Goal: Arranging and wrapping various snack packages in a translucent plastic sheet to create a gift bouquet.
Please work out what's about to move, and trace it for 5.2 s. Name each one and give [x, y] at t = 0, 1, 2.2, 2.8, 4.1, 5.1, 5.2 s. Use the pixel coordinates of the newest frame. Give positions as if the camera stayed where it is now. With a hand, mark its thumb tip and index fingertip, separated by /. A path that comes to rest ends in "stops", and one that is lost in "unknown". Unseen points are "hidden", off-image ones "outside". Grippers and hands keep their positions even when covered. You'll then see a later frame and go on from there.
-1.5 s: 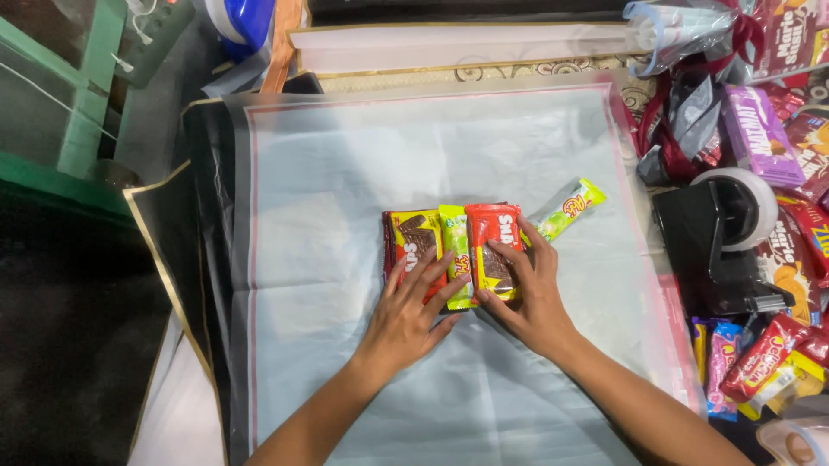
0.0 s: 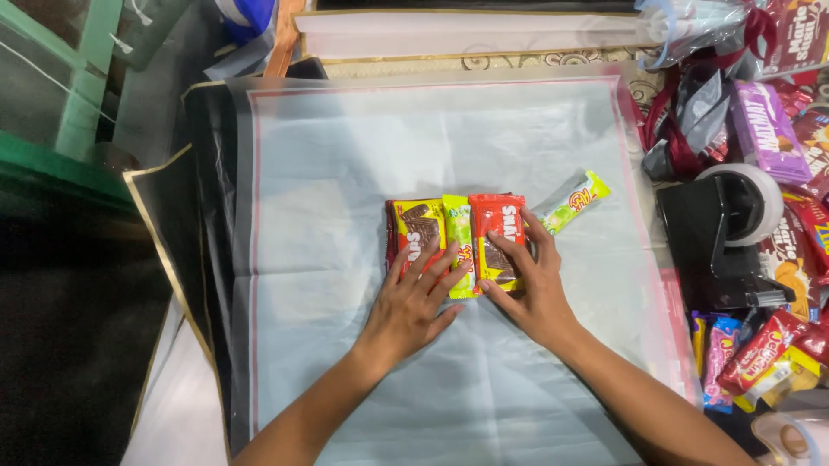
red and yellow Snaps packet: [499, 241] [498, 241] [526, 230] [526, 232] [527, 229] [499, 240] [497, 240]
lime green snack bar: [460, 246] [460, 245] [470, 233] [457, 247] stops
left hand: [466, 306]/[472, 265] [460, 305]/[460, 261] [443, 286]/[444, 248] [442, 286]/[458, 255] [452, 299]/[463, 256] stops
right hand: [481, 280]/[490, 229] [468, 301]/[464, 256] [478, 289]/[471, 259] [471, 299]/[461, 273] [473, 301]/[468, 272] [480, 287]/[481, 255] [482, 289]/[478, 254]

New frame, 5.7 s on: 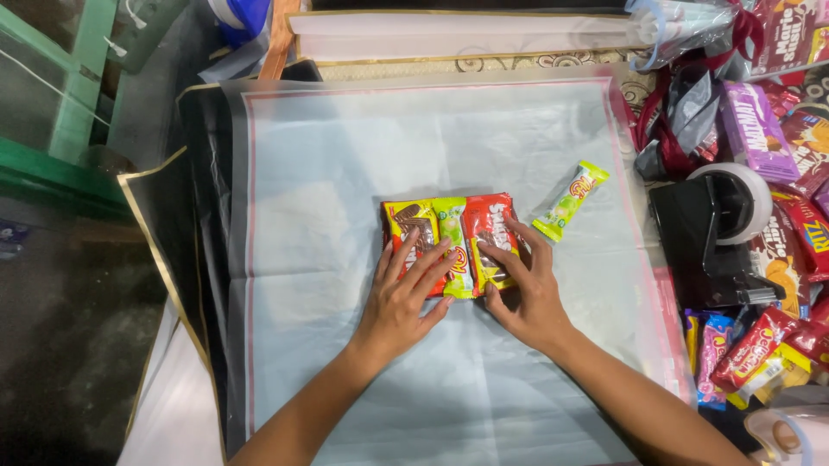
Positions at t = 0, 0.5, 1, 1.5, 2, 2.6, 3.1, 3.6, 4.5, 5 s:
left hand: [451, 297]/[458, 257] [451, 297]/[460, 256] [449, 298]/[456, 261] [448, 297]/[456, 258] [449, 297]/[452, 256] [449, 297]/[452, 257] [449, 297]/[453, 257] [449, 297]/[453, 256] [450, 299]/[451, 255] [441, 295]/[430, 249]
right hand: [487, 285]/[482, 241] [479, 284]/[481, 242] [475, 291]/[455, 262] [476, 291]/[456, 259] [475, 291]/[457, 260] [477, 291]/[458, 259] [476, 292]/[458, 261] [476, 293]/[458, 262] [473, 292]/[476, 246] [531, 252]/[542, 226]

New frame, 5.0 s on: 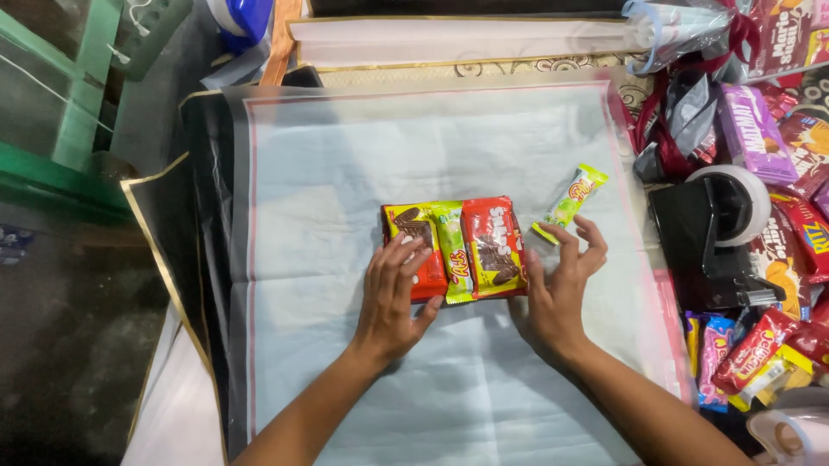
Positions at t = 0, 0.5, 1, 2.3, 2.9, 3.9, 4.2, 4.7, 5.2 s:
red and yellow Snaps packet: [494, 246] [494, 246] [494, 246] [519, 232] [555, 228] [546, 226] [539, 221] [543, 223] [557, 225]
lime green snack bar: [453, 252] [453, 252] [453, 252] [464, 237] [478, 220] [551, 202] [566, 188] [576, 182] [578, 156]
lime green snack bar: [571, 202] [573, 201] [572, 197] [501, 224] [531, 216] [597, 220] [597, 219] [601, 212] [603, 211]
left hand: [440, 298]/[430, 252] [425, 278]/[409, 234] [437, 296]/[432, 253] [444, 292]/[441, 251] [444, 287]/[434, 245] [451, 296]/[434, 247] [441, 289]/[433, 249] [446, 295]/[452, 260] [448, 293]/[450, 259]
right hand: [530, 254]/[541, 229] [524, 246]/[536, 217] [541, 260]/[581, 220] [489, 281]/[504, 243] [476, 284]/[466, 252] [496, 266]/[512, 229] [509, 256]/[528, 218] [525, 250]/[538, 225] [579, 263]/[575, 229]

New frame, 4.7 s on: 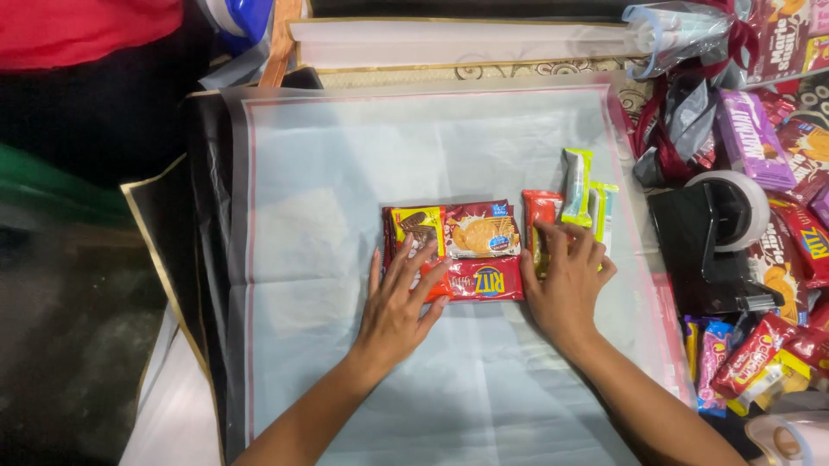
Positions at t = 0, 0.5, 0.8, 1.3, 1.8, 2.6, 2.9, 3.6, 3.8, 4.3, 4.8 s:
red and yellow Snaps packet: [543, 227] [558, 229] [494, 242] [499, 246] [499, 247] [502, 250] stops
lime green snack bar: [576, 186] [580, 161] [580, 161] [580, 161] [580, 161] [580, 161] [580, 161] [554, 172] [524, 200] [571, 191] [783, 270]
lime green snack bar: [601, 216] [605, 216] [605, 216] [605, 216] [605, 216] [605, 216] [605, 216] [602, 205] [589, 212] [609, 224] [733, 324]
left hand: [447, 298]/[453, 264] [448, 296]/[451, 263] [447, 297]/[450, 262] [447, 295]/[451, 262] [450, 300]/[447, 258] [441, 289]/[449, 258] [445, 297]/[449, 266] [445, 305]/[458, 282] [435, 294]/[442, 268] [469, 341]/[479, 318] [639, 403]/[647, 381]
right hand: [526, 254]/[538, 228] [580, 267]/[577, 234] [499, 277]/[488, 258] [475, 292]/[497, 236] [490, 282]/[494, 232] [483, 287]/[492, 234] [489, 281]/[500, 224] [552, 224]/[569, 227] [555, 224]/[581, 197] [603, 225]/[606, 201] [763, 326]/[746, 308]

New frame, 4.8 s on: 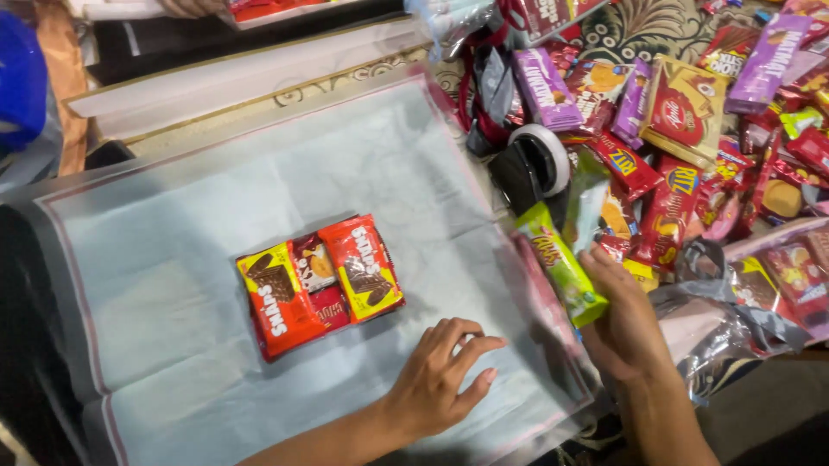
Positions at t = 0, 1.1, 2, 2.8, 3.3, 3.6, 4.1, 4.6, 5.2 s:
red and yellow Snaps packet: [361, 267] [361, 267] [361, 267] [361, 267] [361, 267] [361, 267] [361, 267] [361, 267] [324, 271]
lime green snack bar: [586, 201] [696, 173] [696, 173] [696, 173] [696, 173] [696, 173] [696, 173] hidden hidden
lime green snack bar: [561, 263] [652, 223] stops
red JellyGum packet: hidden [574, 283] [564, 245] [523, 234] [465, 225] [365, 289] [219, 323] [257, 303] [279, 300]
pink and blue JellyGum packet: hidden hidden [541, 272] [518, 265] [459, 278] [358, 324] [239, 353] [266, 340] [284, 335]
purple and yellow JellyGum packet: hidden hidden hidden [569, 265] [500, 276] [423, 302] [307, 290] stops
left hand: [492, 370]/[500, 344] [563, 295]/[556, 274] [566, 302]/[549, 267] [523, 259]/[521, 250] [461, 277]/[465, 260] [359, 332]/[356, 309] [235, 358]/[225, 343] [264, 348]/[225, 331] [286, 344]/[264, 322]
right hand: [580, 257]/[568, 245] [589, 293]/[589, 278] [563, 287]/[560, 271] [569, 284]/[593, 283] [506, 268]/[510, 244] [424, 289]/[426, 272] [306, 273]/[300, 268] [313, 278]/[319, 254] [332, 328]/[309, 257]

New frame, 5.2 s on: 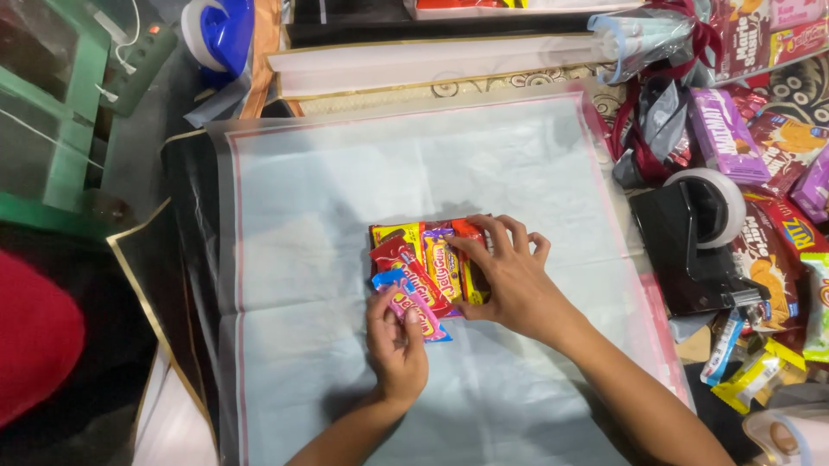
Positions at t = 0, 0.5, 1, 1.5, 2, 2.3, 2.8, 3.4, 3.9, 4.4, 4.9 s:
red and yellow Snaps packet: [473, 259] [485, 251] [485, 251] [483, 253] [475, 260] [471, 263] [478, 270] [467, 272] [453, 281] [459, 278] [461, 270]
red JellyGum packet: [412, 273] [451, 273] [446, 276] [448, 272] stops
pink and blue JellyGum packet: [412, 307] [436, 311] [400, 303] [384, 293] [382, 288] [383, 289] [393, 287] [382, 292] [357, 295] [363, 294] [365, 296]
purple and yellow JellyGum packet: [442, 267] [441, 315] [441, 315] [441, 315] [441, 315] [441, 315] [441, 315] [441, 315] hidden hidden hidden
left hand: [411, 315]/[396, 290] [436, 312]/[426, 294] [401, 314]/[377, 280] [395, 305]/[358, 279] [418, 292]/[358, 266] [417, 290]/[361, 267] [435, 294]/[373, 264] [395, 301]/[361, 267] [372, 307]/[326, 280] [413, 296]/[331, 276] [403, 297]/[338, 279]
right hand: [451, 314]/[450, 242] [462, 267]/[458, 232] [454, 267]/[455, 258] [440, 328]/[439, 246] [429, 317]/[433, 236] [442, 326]/[436, 234] [475, 317]/[462, 223] [437, 307]/[433, 232] [435, 320]/[430, 235] stops

